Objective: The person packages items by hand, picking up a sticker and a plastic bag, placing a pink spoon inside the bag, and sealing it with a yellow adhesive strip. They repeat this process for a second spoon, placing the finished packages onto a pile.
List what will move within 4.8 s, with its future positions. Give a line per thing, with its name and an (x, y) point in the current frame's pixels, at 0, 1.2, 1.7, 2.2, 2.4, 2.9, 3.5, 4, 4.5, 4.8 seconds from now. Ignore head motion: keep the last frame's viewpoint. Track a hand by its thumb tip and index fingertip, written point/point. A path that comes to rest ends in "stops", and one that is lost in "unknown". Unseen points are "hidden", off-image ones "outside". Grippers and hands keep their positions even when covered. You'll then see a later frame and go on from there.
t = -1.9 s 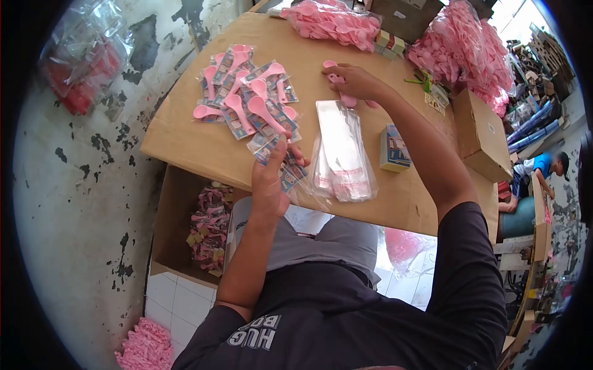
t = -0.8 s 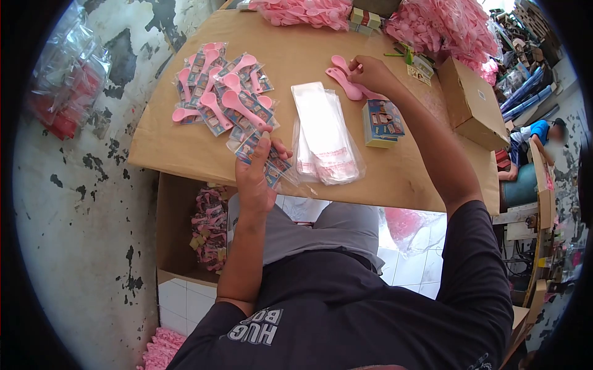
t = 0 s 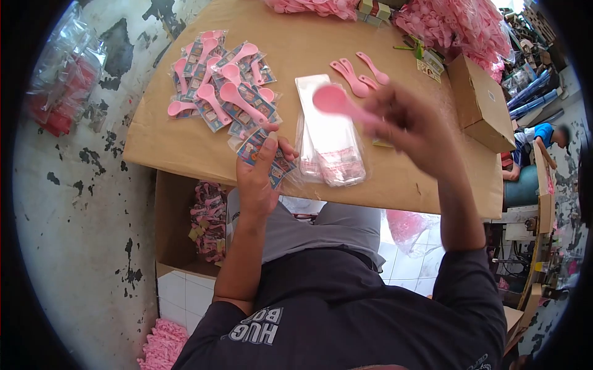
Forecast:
pink plastic spoon: (350, 107) (336, 180) (326, 180) (309, 157) (308, 159) (329, 200) (346, 163) hidden hidden hidden
clear plastic bag with blue sticker card: (267, 157) (260, 142) (275, 144) (315, 169) (311, 175) (332, 205) (345, 190) (369, 206) (357, 207) (360, 210)
left hand: (268, 136)/(274, 123) (230, 117)/(249, 98) (246, 121)/(265, 102) (296, 135)/(315, 121) (302, 134)/(318, 124) (318, 143)/(346, 138) (346, 164)/(345, 137) (360, 190)/(362, 148) (355, 184)/(350, 143) (355, 188)/(351, 146)
right hand: (367, 124)/(367, 110) (354, 195)/(348, 182) (354, 195)/(346, 180) (342, 184)/(357, 156) (350, 213)/(351, 199) (350, 200)/(354, 182) (377, 159)/(392, 140) (379, 152)/(382, 140) (387, 159)/(391, 142) (374, 161)/(379, 145)

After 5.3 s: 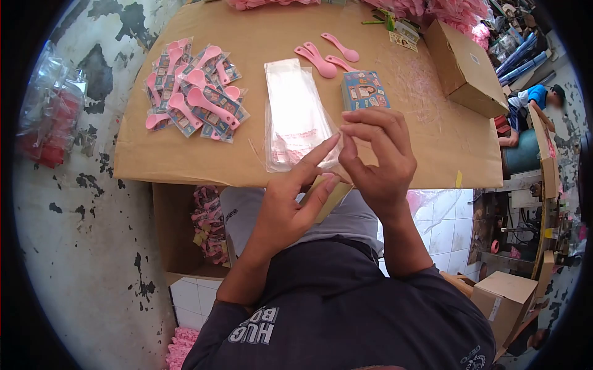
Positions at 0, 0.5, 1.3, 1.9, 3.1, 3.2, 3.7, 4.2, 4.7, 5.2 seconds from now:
pink plastic spoon: hidden hidden hidden (286, 154) (199, 67) (195, 63) stops
clear plastic bag with blue sticker card: (331, 192) (311, 181) (328, 185) (309, 167) (201, 69) (196, 65) stops
blue sticker card: hidden (364, 91) (364, 91) (364, 91) (382, 86) (390, 85) (406, 83) (408, 83) (305, 103) (304, 105)
clear plastic bag: hidden hidden hidden (289, 105) (289, 105) (289, 105) (275, 81) (258, 93) (248, 118) (223, 111)
left hand: (331, 179)/(329, 135) (299, 157)/(302, 147) (302, 171)/(304, 165) (299, 174)/(291, 147) (212, 95)/(212, 65) (235, 86)/(225, 85) (271, 101)/(264, 108) (262, 105)/(262, 105) (250, 102)/(250, 104) (213, 103)/(215, 102)
right hand: (348, 136)/(348, 125) (389, 132)/(380, 131) (358, 161)/(347, 166) (329, 172)/(342, 126) (380, 90)/(384, 96) (383, 90)/(384, 96) (405, 88)/(398, 88) (411, 89)/(402, 91) (311, 111)/(306, 116) (311, 116)/(313, 125)

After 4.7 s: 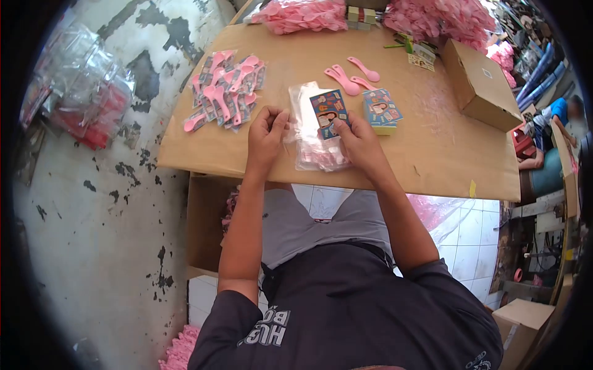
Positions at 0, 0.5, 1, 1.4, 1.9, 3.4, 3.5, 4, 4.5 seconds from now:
blue sticker card: (330, 114) (328, 114) (327, 127) (324, 129) (322, 134) (329, 136) (331, 136) (318, 125) (311, 126)
clear plastic bag: (283, 120) (264, 113) (289, 121) (289, 123) (301, 128) (305, 125) (308, 128) (288, 109) (304, 123)
left hand: (285, 111)/(286, 113) (256, 109)/(257, 109) (292, 116)/(293, 110) (294, 119)/(296, 114) (302, 117)/(308, 114) (303, 113)/(312, 109) (307, 116)/(316, 112) (314, 120)/(322, 116) (302, 116)/(320, 105)
right hand: (335, 120)/(331, 125) (333, 123)/(336, 131) (333, 134)/(331, 137) (331, 131)/(329, 134) (330, 135)/(327, 136) (341, 138)/(339, 141) (341, 137)/(339, 140) (342, 131)/(346, 136) (337, 135)/(341, 142)

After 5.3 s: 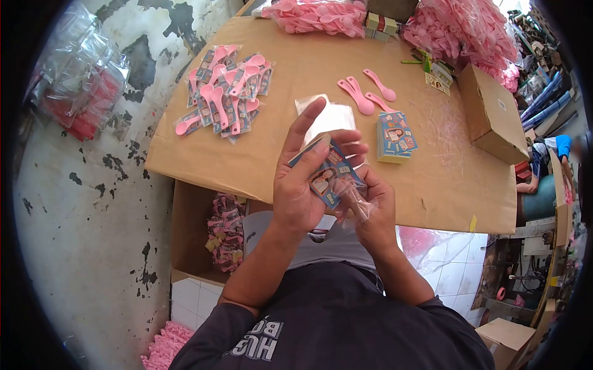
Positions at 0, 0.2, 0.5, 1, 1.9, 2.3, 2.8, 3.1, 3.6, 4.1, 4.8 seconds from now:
pink plastic spoon: (380, 102) (380, 102) (380, 102) (380, 102) (405, 118) (340, 172) (309, 158) (314, 171) (313, 173) (349, 149) (355, 171)
blue sticker card: (325, 171) (327, 168) (328, 159) (266, 129) (262, 123) (271, 130) (307, 163) (308, 181) (309, 185) (347, 177) (349, 180)
clear plastic bag: (330, 176) (333, 174) (335, 170) (272, 134) (265, 127) (276, 135) (313, 168) (314, 187) (315, 197) (348, 168) (349, 175)
left hand: (319, 143)/(316, 100) (338, 145)/(342, 109) (347, 150)/(356, 123) (255, 106)/(272, 100) (229, 106)/(250, 92) (232, 123)/(257, 91) (276, 135)/(313, 118) (296, 149)/(320, 134) (296, 147)/(326, 137) (346, 150)/(349, 126) (357, 170)/(360, 130)
right hand: (339, 181)/(342, 187) (344, 176)/(355, 186) (352, 173)/(369, 168) (380, 97)/(380, 91) (427, 109)/(433, 104) (377, 171)/(378, 168) (338, 188)/(359, 168) (338, 206)/(357, 180) (348, 191)/(338, 170) (358, 165)/(373, 124) (371, 136)/(373, 121)

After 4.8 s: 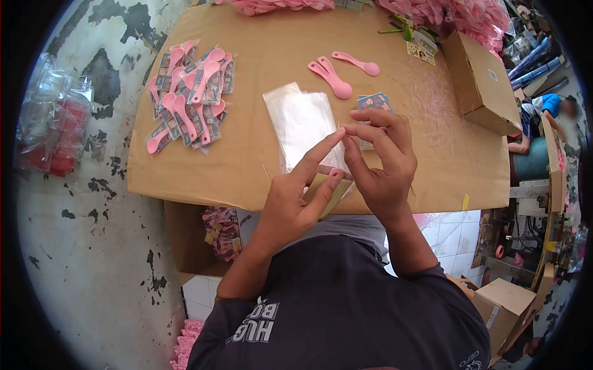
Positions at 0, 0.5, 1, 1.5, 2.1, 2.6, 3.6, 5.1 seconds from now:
pink plastic spoon: (335, 173) (329, 175) (339, 183) (333, 179) (331, 166) (332, 167) (330, 171) (185, 142)
blue sticker card: (328, 192) (325, 199) (331, 203) (329, 200) (324, 189) (334, 195) (334, 189) (188, 146)
clear plastic bag: (328, 187) (326, 192) (332, 197) (330, 195) (325, 186) (334, 190) (335, 185) (188, 146)
left hand: (336, 178)/(335, 133) (332, 177)/(323, 131) (340, 186)/(338, 140) (334, 181)/(329, 143) (319, 168)/(325, 156) (308, 169)/(313, 171) (327, 182)/(306, 143) (179, 160)/(175, 132)
right hand: (348, 138)/(349, 124) (361, 146)/(367, 132) (354, 145)/(357, 133) (420, 118)/(429, 109) (348, 164)/(343, 154) (360, 173)/(349, 174) (380, 170)/(382, 162) (464, 127)/(452, 118)

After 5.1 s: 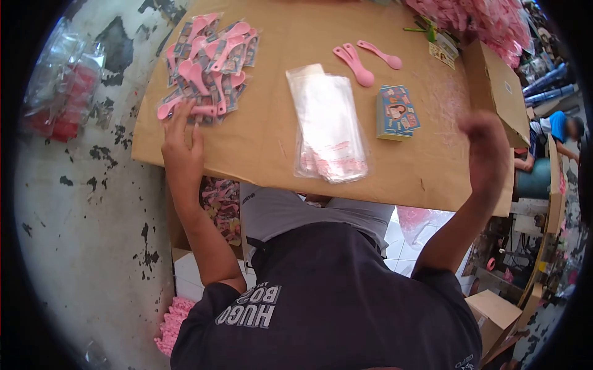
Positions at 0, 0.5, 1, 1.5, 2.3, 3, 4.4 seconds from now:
blue sticker card: (399, 109) (399, 109) (404, 107) (413, 108) (438, 108) (429, 113) (427, 110)
clear plastic bag: (317, 116) (317, 116) (322, 102) (284, 95) (266, 102) (270, 109) (267, 107)
left hand: (192, 127)/(192, 98) (305, 123)/(290, 120) (303, 114)/(297, 117) (277, 105)/(281, 108) (272, 106)/(270, 105) (282, 109)/(279, 104) (279, 114)/(277, 109)
right hand: (482, 127)/(472, 118) (402, 111)/(415, 103) (405, 109)/(416, 102) (413, 107)/(411, 109) (447, 111)/(438, 111) (437, 115)/(427, 116) (438, 112)/(428, 116)

